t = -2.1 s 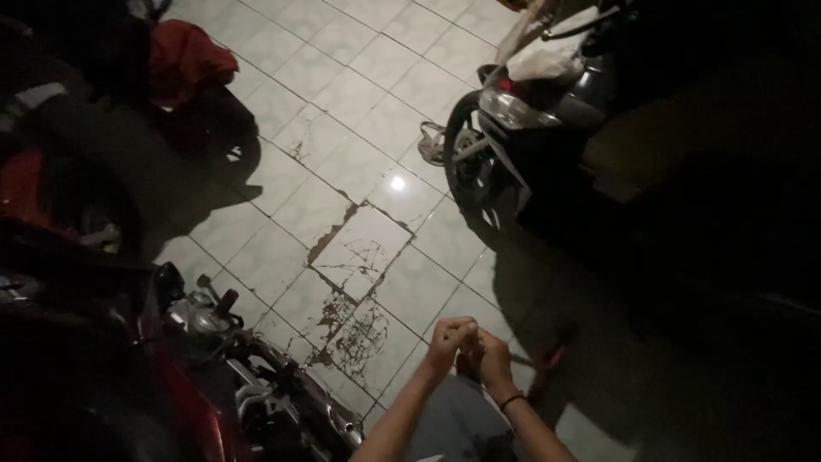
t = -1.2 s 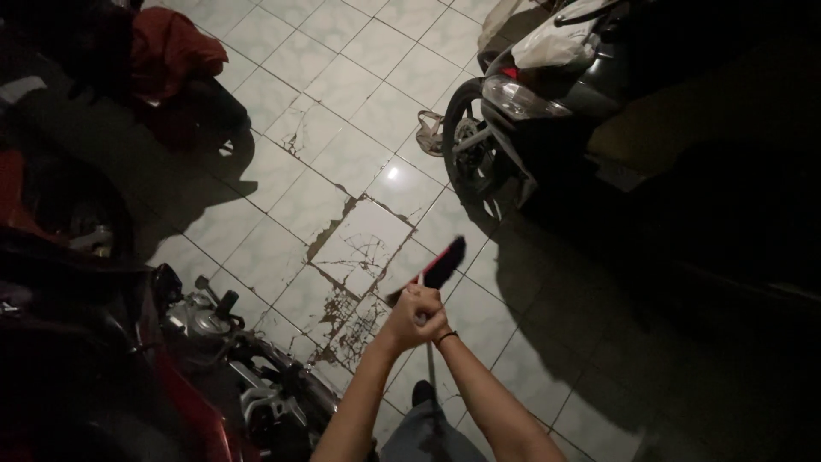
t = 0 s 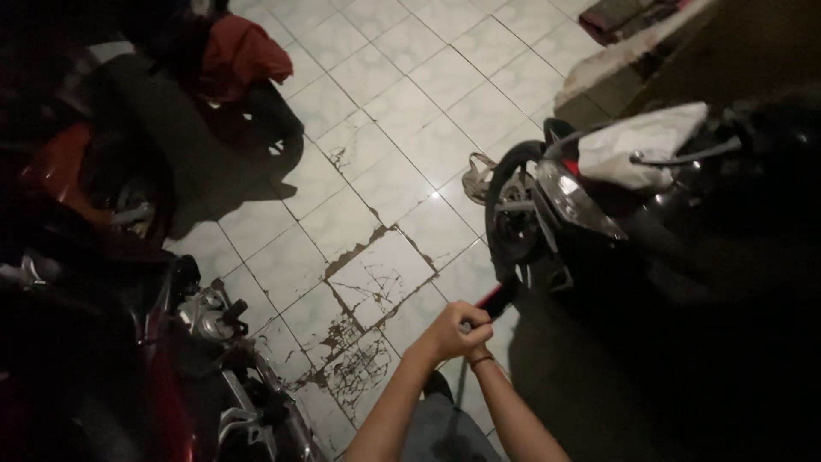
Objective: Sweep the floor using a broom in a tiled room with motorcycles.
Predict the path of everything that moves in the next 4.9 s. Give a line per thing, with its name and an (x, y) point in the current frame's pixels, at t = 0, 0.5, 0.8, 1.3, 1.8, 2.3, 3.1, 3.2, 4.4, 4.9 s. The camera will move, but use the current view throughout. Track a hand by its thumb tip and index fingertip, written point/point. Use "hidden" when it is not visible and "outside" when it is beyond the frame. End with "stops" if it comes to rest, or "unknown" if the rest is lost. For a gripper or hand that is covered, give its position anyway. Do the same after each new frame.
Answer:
red and black broom with white handle: (491, 302) (420, 276) (359, 441) outside (380, 300) (290, 387) (355, 236) (349, 226) (260, 247) (151, 290)
left hand: (487, 330)/(469, 332) (457, 349)/(443, 363) outside outside (416, 363)/(418, 380) (372, 383)/(381, 416) (374, 324)/(380, 327) (361, 333)/(370, 340) (274, 313)/(273, 330) (222, 298)/(224, 321)
right hand: (453, 318)/(459, 303) (415, 332)/(428, 328) outside/(403, 461) outside (410, 374)/(410, 364) (355, 430)/(358, 416) (385, 328)/(381, 322) (373, 329)/(366, 323) (291, 321)/(295, 313) (214, 335)/(223, 324)

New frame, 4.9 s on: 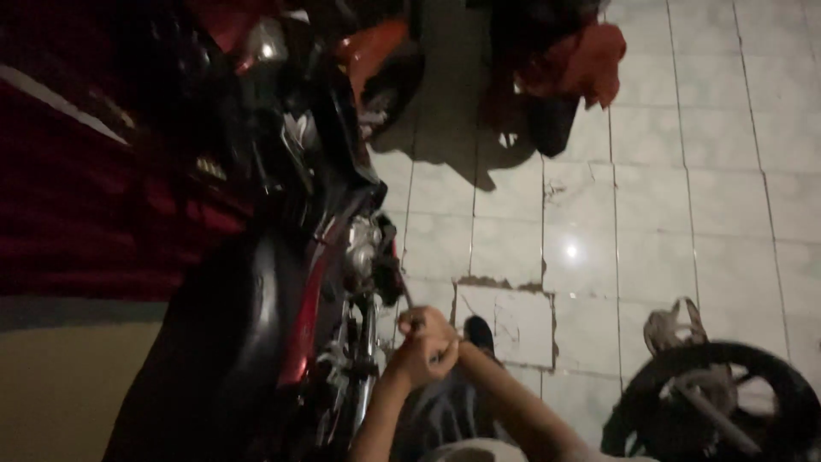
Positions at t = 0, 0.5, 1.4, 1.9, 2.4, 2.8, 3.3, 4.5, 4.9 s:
red and black broom with white handle: (395, 266) (465, 221) (463, 139) (499, 141) (590, 156) (513, 157) (614, 192) (682, 212) (664, 331)
left hand: (457, 345)/(440, 361) (505, 281)/(484, 295) (503, 195)/(494, 207) (534, 176)/(526, 185) (541, 179)/(539, 184) (585, 191)/(578, 201) (599, 207)/(583, 220) (541, 180)/(524, 194) (637, 152)/(610, 159)
right hand: (405, 336)/(415, 330) (450, 285)/(453, 283) (453, 201)/(465, 206) (485, 187)/(491, 194) (510, 212)/(519, 209) (508, 211)/(515, 217) (552, 230)/(562, 228) (558, 227)/(556, 217) (590, 239)/(595, 233)

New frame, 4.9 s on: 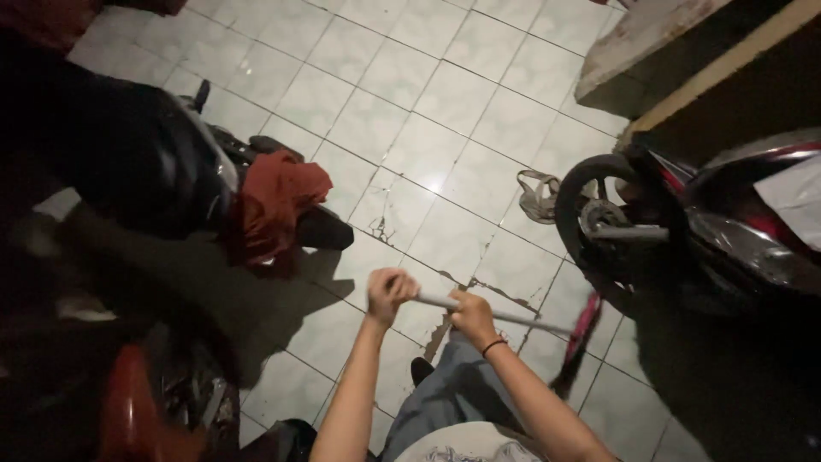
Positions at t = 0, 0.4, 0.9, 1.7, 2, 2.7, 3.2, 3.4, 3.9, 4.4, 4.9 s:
red and black broom with white handle: (571, 335) (518, 261) (502, 133) (501, 236) (458, 129) (443, 217) (425, 98) (417, 61) (366, 43) (393, 99) (416, 35)
left hand: (395, 267)/(390, 293) (459, 224)/(447, 239) (466, 160)/(452, 178) (442, 184)/(436, 199) (413, 127)/(405, 147) (386, 124)/(368, 143) (389, 96)/(375, 107) (391, 84)/(386, 97) (342, 49)/(351, 80) (331, 114)/(342, 132) (355, 100)/(364, 117)
right hand: (452, 310)/(448, 302) (454, 246)/(451, 244) (450, 166)/(459, 171) (437, 223)/(440, 224) (415, 157)/(419, 162) (393, 196)/(400, 202) (390, 124)/(393, 133) (392, 108)/(399, 111) (357, 130)/(358, 126) (370, 164)/(370, 159) (397, 135)/(394, 131)

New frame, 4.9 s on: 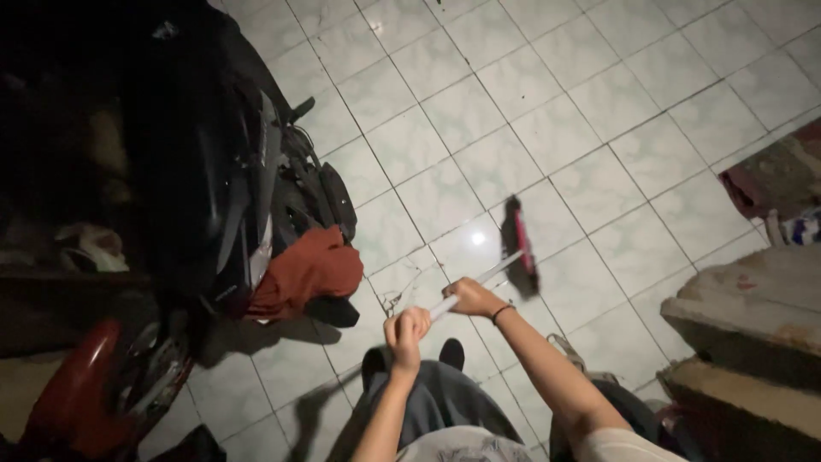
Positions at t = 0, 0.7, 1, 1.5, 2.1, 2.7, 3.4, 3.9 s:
red and black broom with white handle: (520, 253) (434, 240) (487, 214) (351, 158) (425, 166) (415, 92) (394, 105) (421, 57)
left hand: (413, 312)/(411, 333) (364, 293)/(366, 316) (375, 264)/(378, 285) (316, 200)/(325, 218) (371, 194)/(376, 218) (363, 135)/(376, 165) (350, 97)/(354, 120) (297, 68)/(299, 94)
right hand: (447, 313)/(447, 304) (390, 298)/(394, 294) (418, 274)/(416, 263) (338, 232)/(335, 225) (400, 228)/(390, 218) (389, 172)/(389, 170) (371, 154)/(372, 150) (359, 125)/(361, 120)

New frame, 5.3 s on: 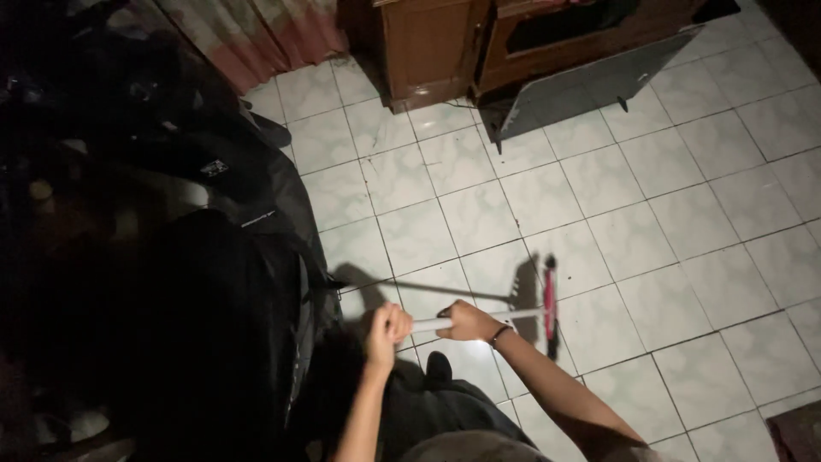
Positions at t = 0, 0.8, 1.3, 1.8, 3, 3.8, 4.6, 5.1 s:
red and black broom with white handle: (543, 311) (423, 243) (407, 184) (349, 163) (401, 140) (561, 158) (512, 189) (558, 236)
left hand: (386, 304)/(387, 332) (327, 252)/(329, 271) (306, 203)/(306, 229) (326, 168)/(327, 185) (328, 146)/(328, 161) (438, 118)/(433, 134) (421, 122)/(413, 137) (510, 119)/(484, 129)
right hand: (440, 334)/(441, 326) (368, 282)/(372, 268) (365, 239)/(363, 233) (332, 214)/(337, 209) (349, 180)/(342, 172) (465, 168)/(468, 159) (433, 185)/(439, 176) (491, 200)/(498, 200)

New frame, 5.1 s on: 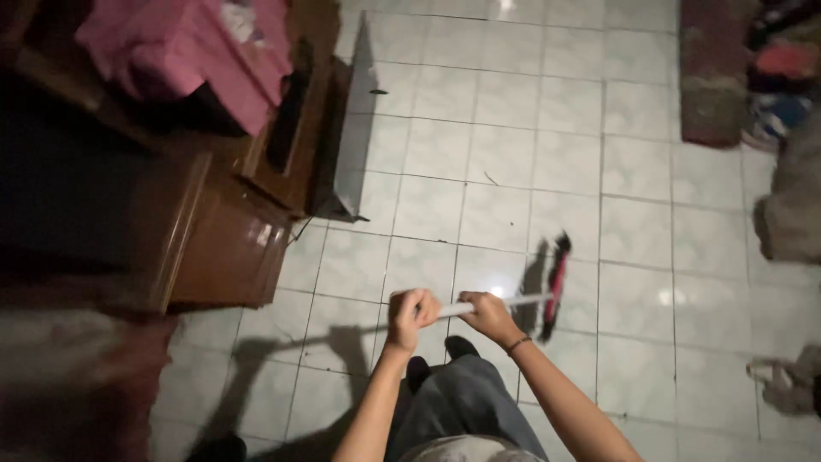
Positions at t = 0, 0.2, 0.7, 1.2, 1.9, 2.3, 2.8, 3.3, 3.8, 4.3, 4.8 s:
red and black broom with white handle: (548, 295) (600, 379) (555, 268) (634, 239) (645, 259) (654, 150) (816, 361) (776, 292) outside outside outside
left hand: (419, 288)/(415, 319) (500, 296)/(486, 318) (529, 283)/(511, 297) (653, 307)/(619, 314) (613, 228)/(588, 237) (653, 166)/(629, 177) (746, 235)/(720, 242) (739, 235)/(727, 250) outside outside/(814, 350) (809, 205)/(790, 225)
right hand: (459, 313)/(460, 303) (506, 336)/(510, 334) (491, 281)/(506, 288) (574, 280)/(588, 286) (561, 247)/(568, 254) (577, 180)/(587, 188) (685, 303)/(686, 300) (662, 268)/(667, 266) (714, 237)/(722, 244) (775, 357)/(774, 359) (706, 237)/(708, 242)

